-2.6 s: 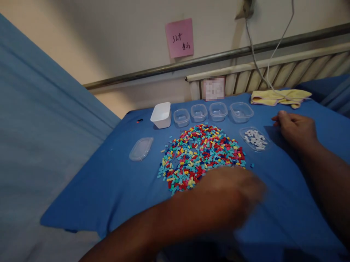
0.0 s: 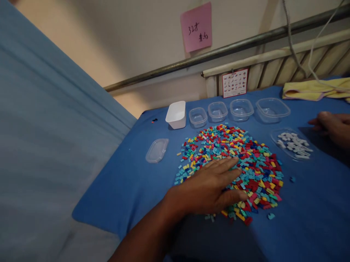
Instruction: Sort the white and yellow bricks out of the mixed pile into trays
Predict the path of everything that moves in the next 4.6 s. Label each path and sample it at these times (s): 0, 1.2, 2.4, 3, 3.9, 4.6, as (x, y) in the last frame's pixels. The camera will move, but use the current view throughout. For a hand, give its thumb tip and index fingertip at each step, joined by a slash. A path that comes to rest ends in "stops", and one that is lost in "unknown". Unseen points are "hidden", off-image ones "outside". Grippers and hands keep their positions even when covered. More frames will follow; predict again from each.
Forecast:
left hand: (247, 200)/(242, 173) (221, 134)/(218, 134) (218, 156)/(210, 141) (186, 167)/(176, 154) (256, 137)/(233, 126) (238, 177)/(228, 154)
right hand: (318, 119)/(311, 125) (313, 116)/(305, 123) (309, 117)/(303, 126) (312, 120)/(308, 129) (307, 120)/(303, 128) (308, 121)/(304, 129)

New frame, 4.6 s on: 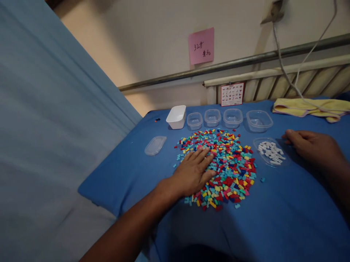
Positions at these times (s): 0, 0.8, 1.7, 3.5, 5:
pile of mixed colored bricks: (217, 167) (216, 167) (214, 164) (207, 151) (216, 158)
clear tray of white bricks: (271, 152) (271, 152) (269, 151) (317, 142) hidden
empty clear plastic lid: (155, 146) (155, 146) (155, 146) (155, 146) (160, 139)
left hand: (217, 173)/(213, 155) (226, 146)/(219, 136) (194, 180)/(185, 157) (248, 179)/(248, 168) (168, 142)/(157, 132)
right hand: (287, 134)/(285, 141) (287, 132)/(283, 140) (279, 140)/(278, 142) (339, 143)/(339, 145) unknown

